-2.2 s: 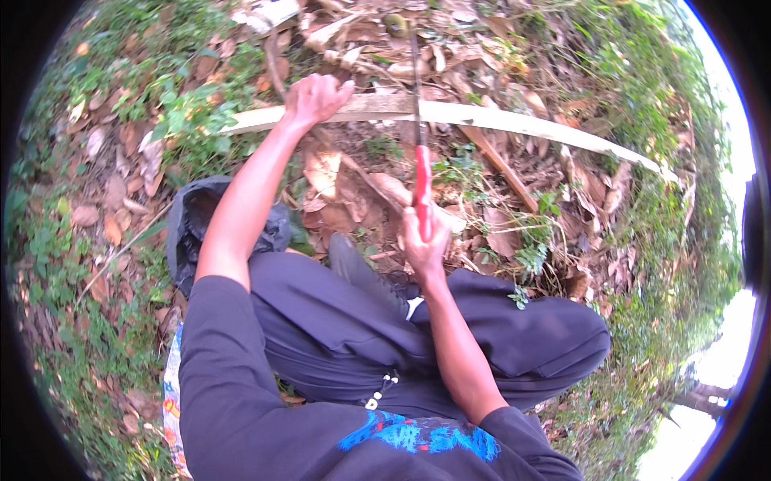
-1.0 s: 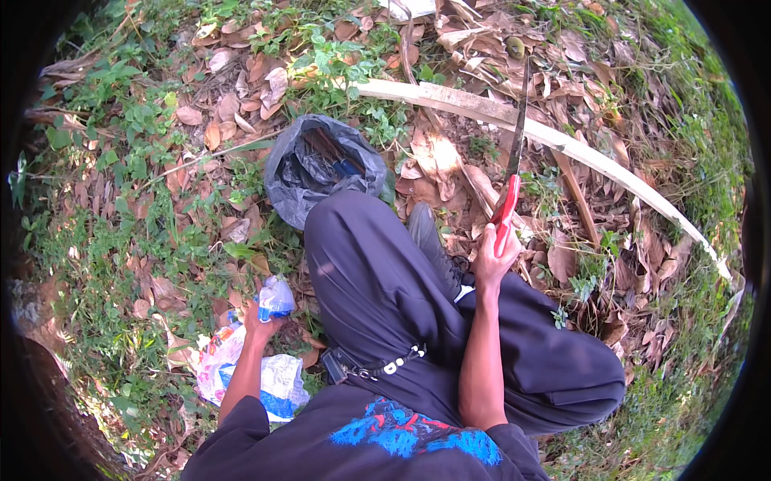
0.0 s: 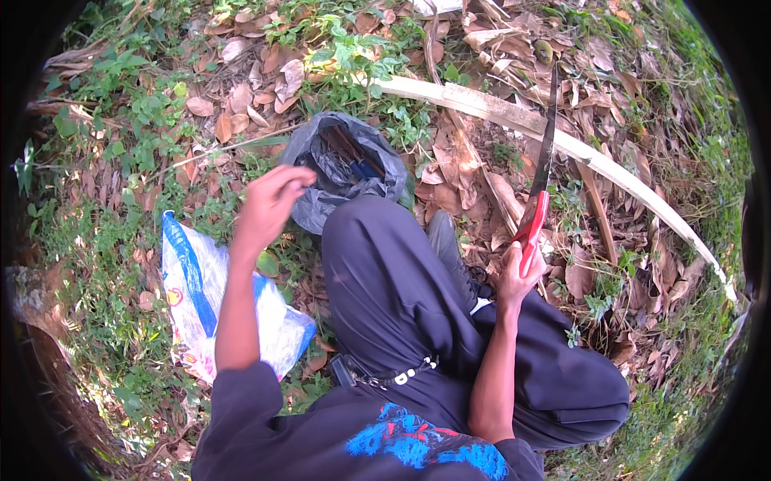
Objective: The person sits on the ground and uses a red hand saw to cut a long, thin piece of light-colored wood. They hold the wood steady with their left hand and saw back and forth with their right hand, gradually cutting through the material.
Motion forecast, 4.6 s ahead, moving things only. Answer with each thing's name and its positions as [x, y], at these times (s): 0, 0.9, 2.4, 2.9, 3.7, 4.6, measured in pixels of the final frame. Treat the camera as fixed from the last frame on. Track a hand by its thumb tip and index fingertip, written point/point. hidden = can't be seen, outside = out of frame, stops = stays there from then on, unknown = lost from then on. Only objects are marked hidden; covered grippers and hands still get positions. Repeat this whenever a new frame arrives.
red-handled hand saw: [540, 192] [537, 193] [525, 197] [530, 195] [524, 186] [520, 185]
wooden-handled hammer: [600, 214] [600, 214] [636, 219] [647, 188] hidden hidden
black plastic bag: [343, 166] [331, 178] [310, 162] stops
left hand: [302, 183]/[311, 178] [306, 227]/[310, 210] [619, 206]/[624, 202] [636, 201]/[639, 199] [681, 414]/[695, 415] unknown
right hand: [515, 243]/[510, 249] [513, 245]/[510, 254] [495, 244]/[498, 240] [503, 241]/[501, 242] [501, 239]/[504, 232] [497, 240]/[500, 233]

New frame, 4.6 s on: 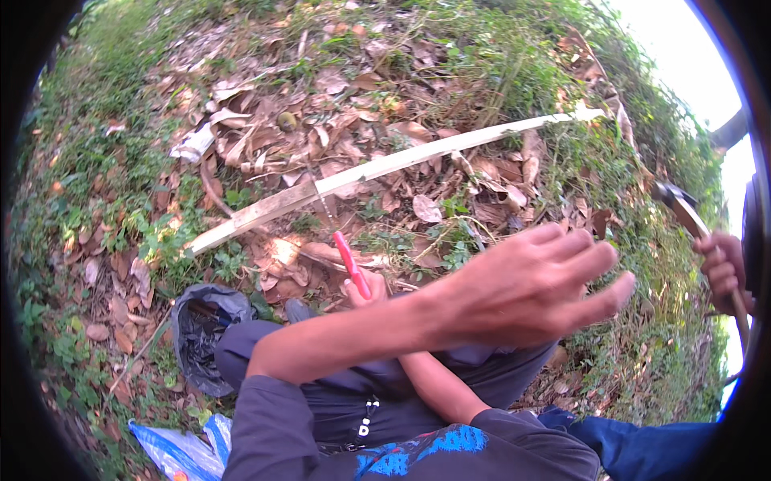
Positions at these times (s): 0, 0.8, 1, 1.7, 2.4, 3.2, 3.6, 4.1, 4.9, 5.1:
red-handled hand saw: [337, 233] [342, 242] [340, 238] [341, 249] [364, 246] [357, 248] [353, 251] [353, 265] [349, 258] [334, 205]
short brownish wood piece: [272, 204] [289, 198] stops
left hand: [589, 291]/[630, 279] [271, 194]/[267, 191] [270, 192]/[266, 197] [267, 194]/[264, 200] [284, 173]/[281, 164] [257, 189]/[256, 195] stops
right hand: [351, 283]/[352, 277] [346, 291]/[350, 294] [345, 288]/[350, 291] [348, 301]/[347, 296] [369, 303]/[370, 302] [365, 304]/[369, 307] [359, 305]/[364, 308] [361, 319]/[362, 319] [357, 311]/[360, 315] [345, 256]/[349, 263]

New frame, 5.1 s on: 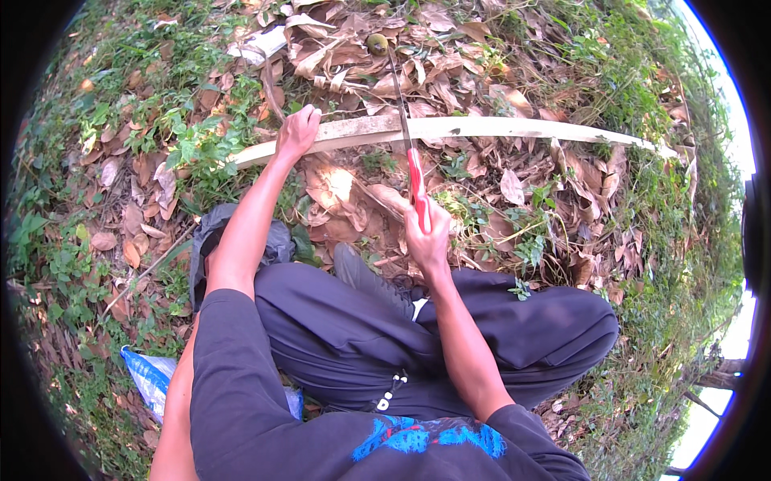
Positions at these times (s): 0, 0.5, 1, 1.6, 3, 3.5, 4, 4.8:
red-handled hand saw: [411, 150] [414, 215] [416, 222] [415, 184] [416, 209] [415, 162] [422, 193] [413, 178]
left hand: [316, 109]/[311, 116] [316, 110]/[311, 119] [316, 109]/[311, 118] [316, 111]/[312, 119] [318, 111]/[314, 117] [317, 109]/[311, 117] [316, 109]/[310, 118] [335, 123]/[318, 127]
right hand: [409, 211]/[411, 220] [408, 274]/[411, 277] [409, 280]/[410, 280] [414, 243]/[414, 250] [405, 269]/[410, 281] [409, 220]/[414, 234] [415, 257]/[419, 272] [408, 237]/[414, 247]

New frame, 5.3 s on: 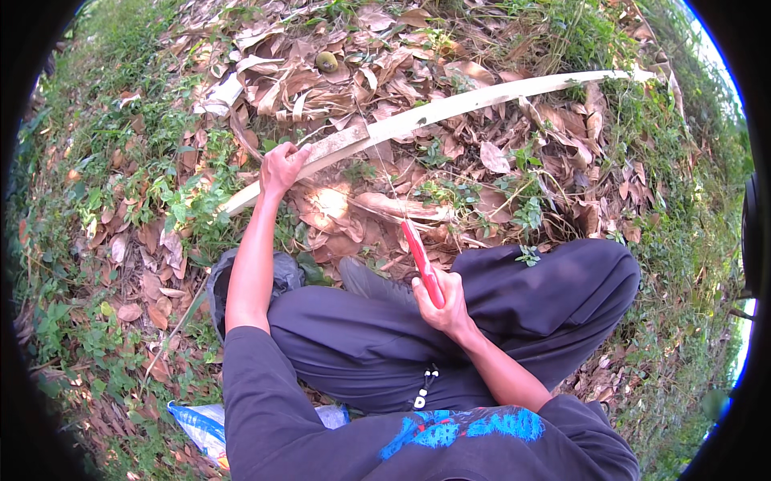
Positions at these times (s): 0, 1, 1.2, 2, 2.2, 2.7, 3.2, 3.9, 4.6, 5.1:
red-handled hand saw: [406, 221] [387, 157] [399, 181] [413, 215] [446, 189] [478, 172] [468, 177] [435, 214] [434, 232] [446, 239]
bunch of dry leaves: [282, 82] [282, 82] [282, 82] [282, 82] [282, 82] [295, 89] [259, 66] [275, 90] stops
left hand: [308, 149]/[296, 157] [314, 147]/[300, 153] [316, 147]/[300, 158] [313, 148]/[299, 156] [302, 137]/[292, 132] [361, 93]/[360, 81] [288, 65]/[287, 64] [326, 153]/[317, 135] [333, 162]/[310, 149] [337, 177]/[310, 165]
right hand: [414, 279]/[423, 287] [409, 210]/[416, 225] [421, 229]/[426, 246] [431, 271]/[433, 281] [473, 270]/[470, 287] [508, 257]/[505, 280] [503, 256]/[491, 268] [460, 289]/[461, 296] [461, 313]/[460, 318] [471, 320]/[470, 323]

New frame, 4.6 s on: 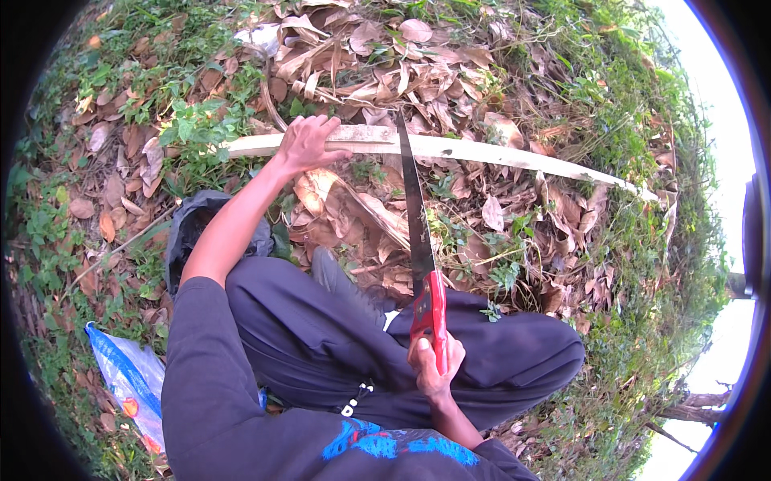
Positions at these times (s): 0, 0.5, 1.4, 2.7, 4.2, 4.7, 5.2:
red-handled hand saw: [424, 259] [432, 269] [408, 241] [411, 222] [399, 295] [403, 200] [405, 214]
left hand: [350, 151]/[334, 128] [347, 166]/[326, 143] [345, 165]/[327, 142] [346, 167]/[329, 141] [346, 167]/[325, 143] [346, 166]/[328, 141] [344, 164]/[322, 145]
right hand: [421, 341]/[417, 345] [428, 351]/[425, 353] [398, 309]/[400, 320] [401, 285]/[402, 297] [389, 357]/[389, 360] [391, 265]/[393, 275] [389, 278]/[392, 292]

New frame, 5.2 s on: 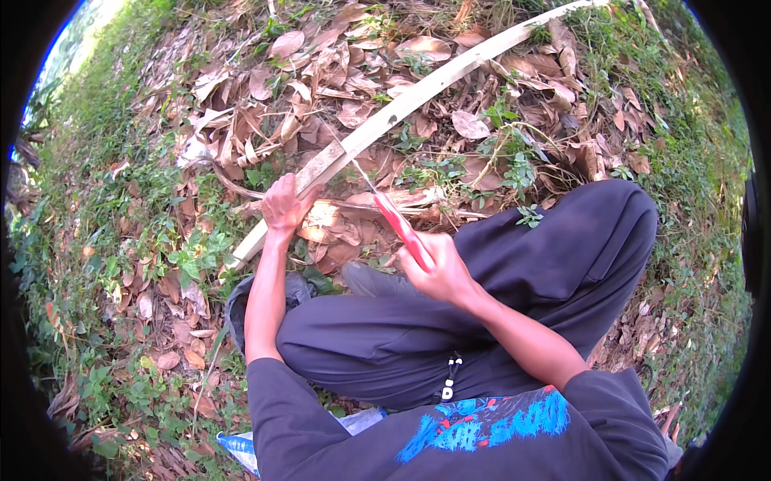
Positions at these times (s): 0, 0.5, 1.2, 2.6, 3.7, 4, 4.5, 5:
red-handled hand saw: [376, 192] [411, 251] [422, 250] [398, 224] [374, 198] [391, 215] [408, 240] [353, 164]
right hand: [403, 254]/[415, 264] [434, 315]/[438, 313] [445, 309]/[451, 311] [424, 284]/[434, 290] [397, 256]/[410, 264] [416, 274]/[423, 278] [429, 296]/[428, 289] [375, 216]/[387, 226]

